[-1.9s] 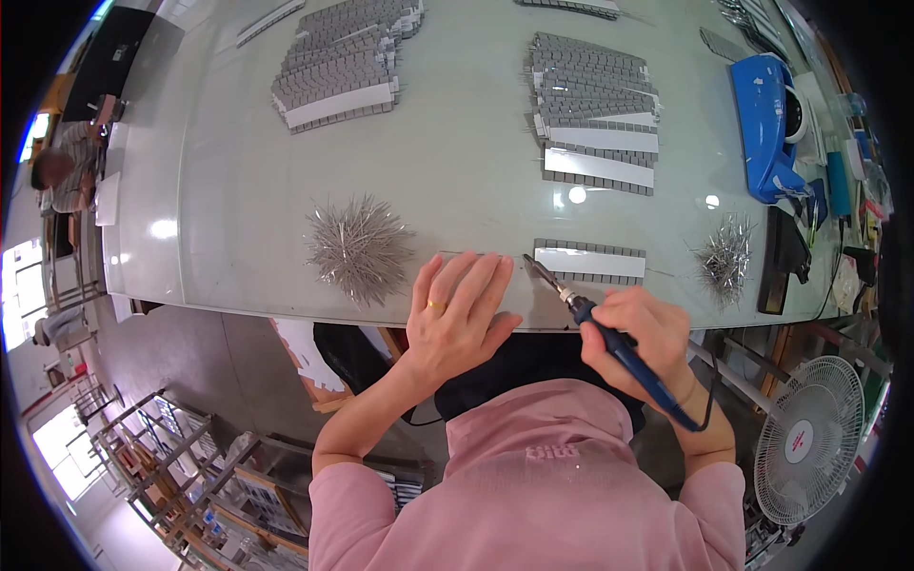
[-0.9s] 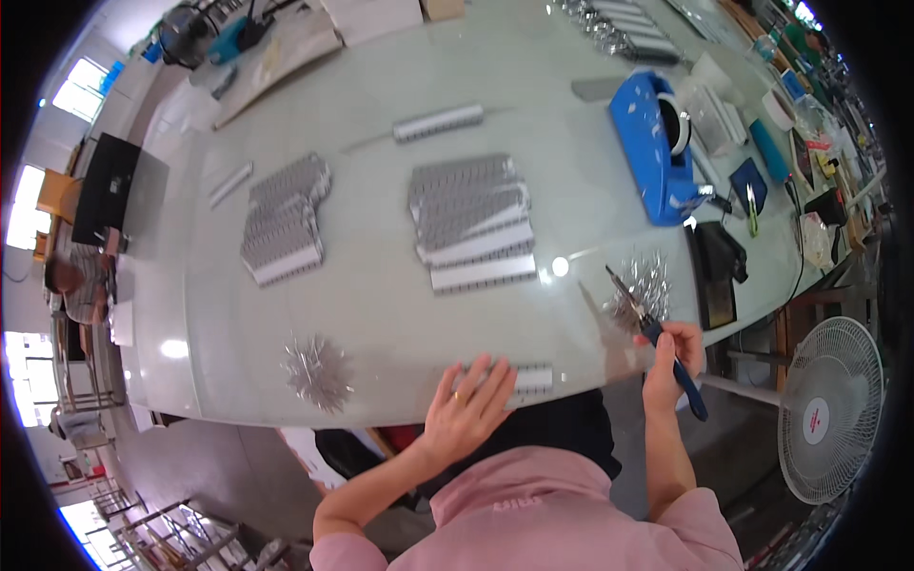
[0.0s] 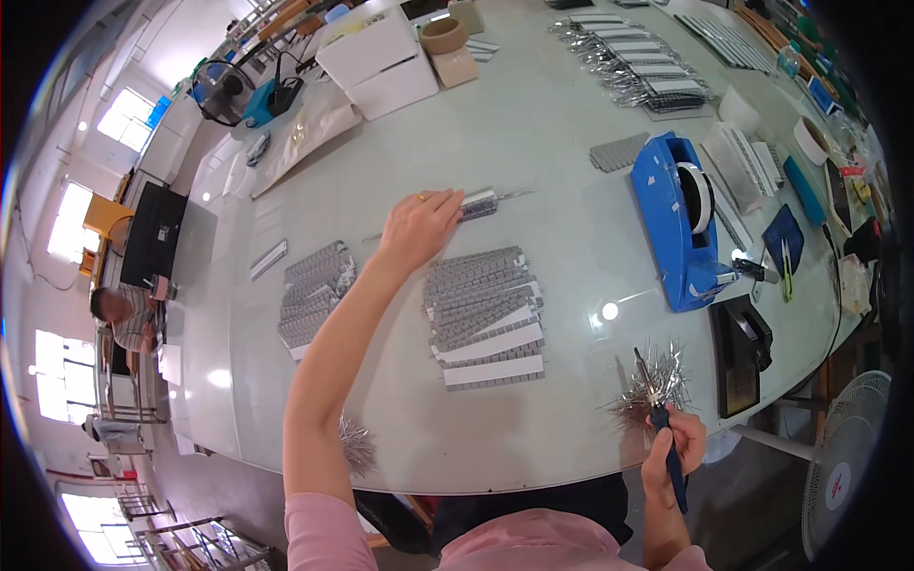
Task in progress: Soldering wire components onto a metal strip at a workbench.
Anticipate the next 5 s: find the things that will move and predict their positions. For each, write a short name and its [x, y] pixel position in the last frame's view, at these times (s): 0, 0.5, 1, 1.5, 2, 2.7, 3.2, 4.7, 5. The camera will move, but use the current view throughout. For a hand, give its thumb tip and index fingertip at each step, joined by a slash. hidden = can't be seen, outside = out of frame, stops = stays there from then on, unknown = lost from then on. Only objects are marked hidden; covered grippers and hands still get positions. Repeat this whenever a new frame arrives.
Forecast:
blue soldering iron: [661, 424] [666, 421] [669, 413] [668, 414] [676, 411] [662, 408] [662, 410] [649, 408] [646, 423]
gray and white metal strip: [493, 373] [498, 379] [497, 431] [497, 431] [497, 431] [497, 431] [504, 427] [496, 429] [496, 429]
left hand: [453, 216]/[459, 196] [493, 440]/[496, 393] [589, 473]/[588, 429] [581, 469]/[572, 420] [567, 476]/[568, 433] [489, 456]/[480, 428] [495, 460]/[488, 430] [494, 452]/[487, 428] [506, 469]/[501, 447]
right hand: [660, 431]/[671, 419] [667, 430]/[679, 416] [668, 417]/[679, 408] [669, 417]/[678, 408] [680, 413]/[684, 404] [658, 407]/[670, 403] [657, 417]/[670, 409] [636, 412]/[642, 412] [631, 426]/[637, 426]

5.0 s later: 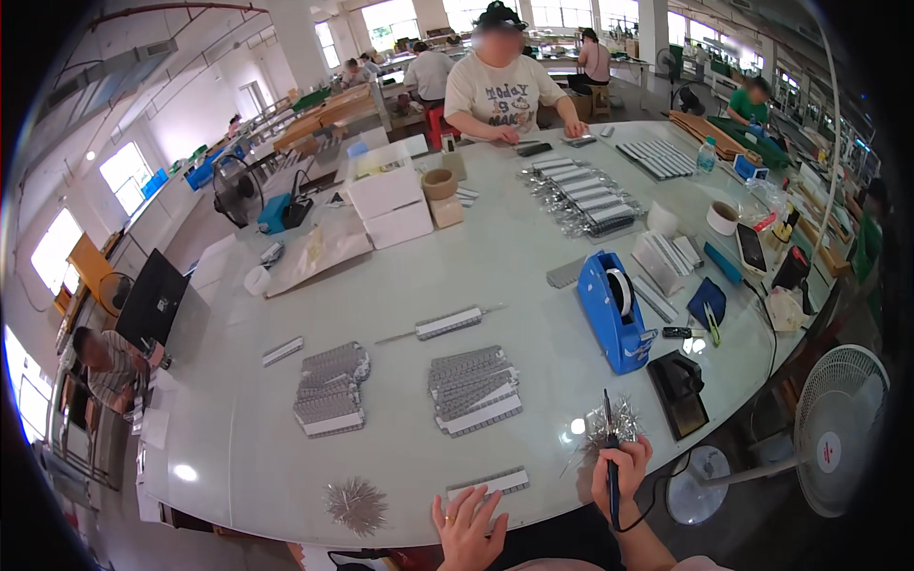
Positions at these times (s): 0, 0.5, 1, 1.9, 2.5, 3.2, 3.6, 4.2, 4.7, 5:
blue soldering iron: [613, 453] [628, 432] [640, 441] [620, 454] [606, 496] [609, 486] [607, 489] [613, 481] [596, 473] [593, 476]
gray and white metal strip: [488, 485] [488, 485] [488, 485] [483, 474] [496, 481] stops
left hand: [502, 517]/[497, 495] [552, 511]/[541, 481] [597, 490]/[572, 454] [497, 509]/[491, 473] [505, 518]/[502, 484] [512, 513]/[512, 482] [511, 514]/[515, 481] [508, 513]/[505, 478] [419, 506]/[389, 481] [437, 510]/[413, 483]
right hand: [602, 459]/[606, 455] [619, 436]/[622, 431] [634, 443]/[638, 434] [616, 462]/[625, 451] [601, 499]/[608, 489] [603, 484]/[611, 480] [599, 488]/[609, 484] [601, 481]/[611, 475] [586, 472]/[596, 466] [583, 475]/[592, 469]

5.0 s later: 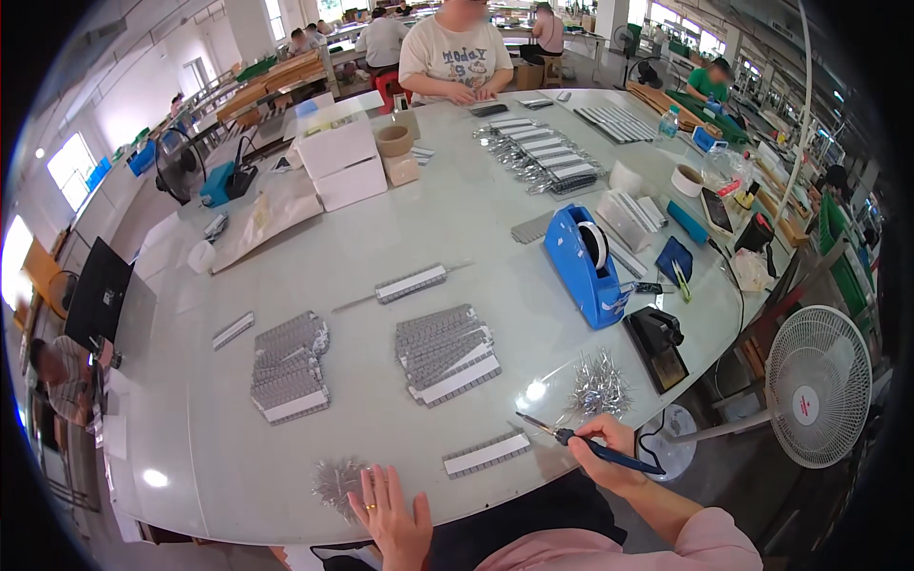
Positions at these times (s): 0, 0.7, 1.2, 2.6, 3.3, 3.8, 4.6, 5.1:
blue soldering iron: [583, 444] [554, 455] [548, 461] [536, 473] [517, 488] [506, 496] [589, 427] [612, 415]
thin silver wire: [553, 427] [553, 427] [553, 427] [553, 427] [553, 427] [553, 427] [548, 429] [559, 451]
left hand: [419, 498]/[389, 472] [410, 503]/[384, 481] [428, 505]/[400, 478] [455, 510]/[423, 481] [465, 507]/[441, 477] [463, 509]/[440, 478] [530, 507]/[500, 453] [523, 502]/[502, 466]
right hand: [572, 444]/[580, 437] [555, 458]/[563, 447] [548, 467]/[555, 452] [539, 475]/[545, 462] [510, 492]/[516, 480] [499, 496]/[503, 486] [589, 423]/[594, 418] [614, 410]/[618, 407]

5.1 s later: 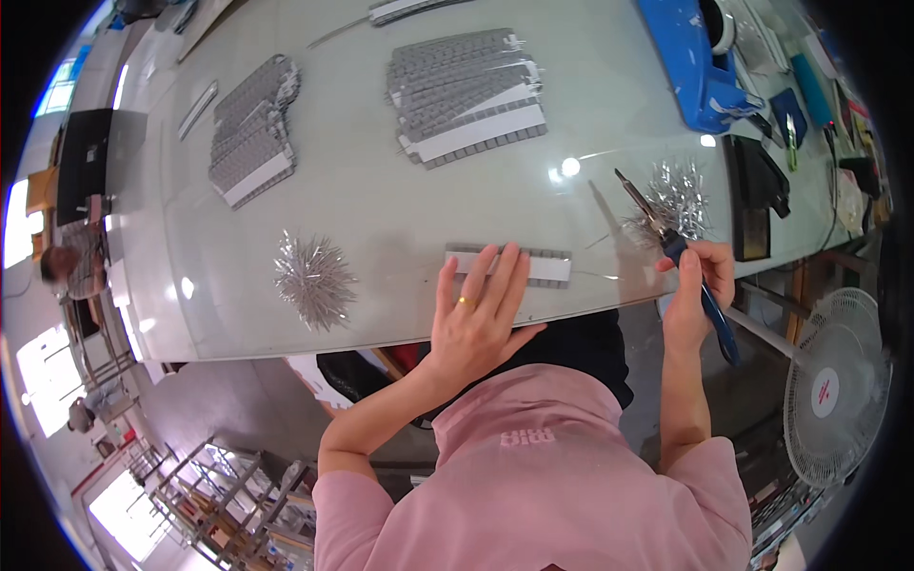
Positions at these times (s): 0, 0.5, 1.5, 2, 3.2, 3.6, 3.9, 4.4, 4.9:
blue soldering iron: [680, 257] [679, 274] [650, 278] [684, 260] [630, 268] [587, 277] [597, 271] [630, 293] [634, 313]
gray and white metal strip: [508, 266] [534, 303] [533, 285] hidden [418, 3] stops
gray and white metal strip: [481, 134] [481, 134] [481, 134] [481, 134] [486, 258] [489, 256] stops
thin silver wire: [598, 276] hidden hidden hidden outside stops
thin silver wire: hidden hidden [422, 312] hidden [332, 35] stops
left hand: [534, 322]/[520, 267] [514, 346]/[507, 314] [531, 327]/[530, 283] [439, 155]/[454, 131] [479, 325]/[487, 273] [492, 317]/[502, 266] stops
right hand: [685, 253]/[689, 251] [676, 293]/[690, 275] [631, 297]/[666, 278] [670, 269]/[703, 258] [609, 277]/[635, 260] [563, 279]/[586, 263] [574, 271]/[604, 253] [612, 295]/[640, 280] [624, 311]/[638, 302]

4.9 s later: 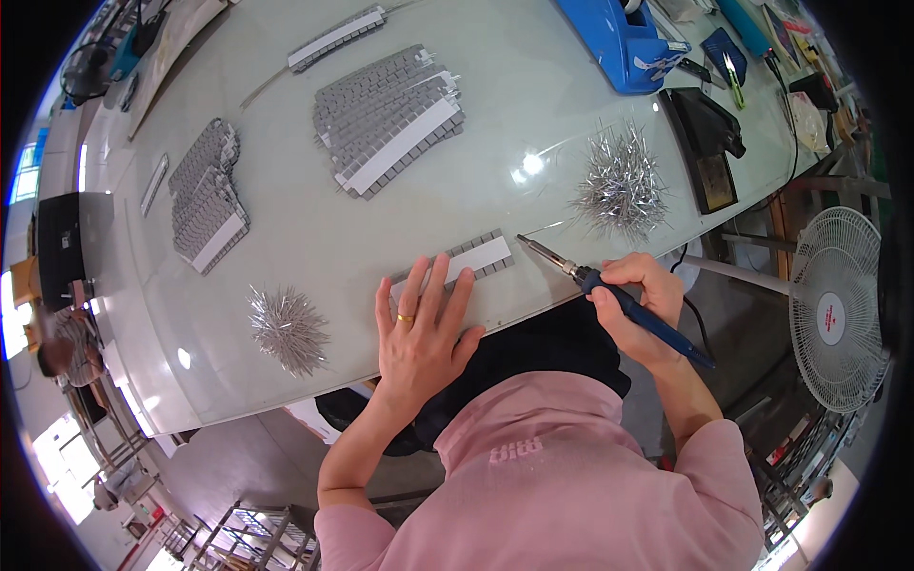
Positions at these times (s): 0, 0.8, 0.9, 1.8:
blue soldering iron: [607, 293] [618, 270] [618, 275] [617, 260]
left hand: [475, 326]/[467, 274] [477, 327]/[469, 270] [477, 327]/[469, 270] [362, 321]/[315, 293]
right hand: [596, 293]/[609, 281] [608, 265]/[617, 263] [603, 271]/[616, 267] [619, 262]/[627, 246]

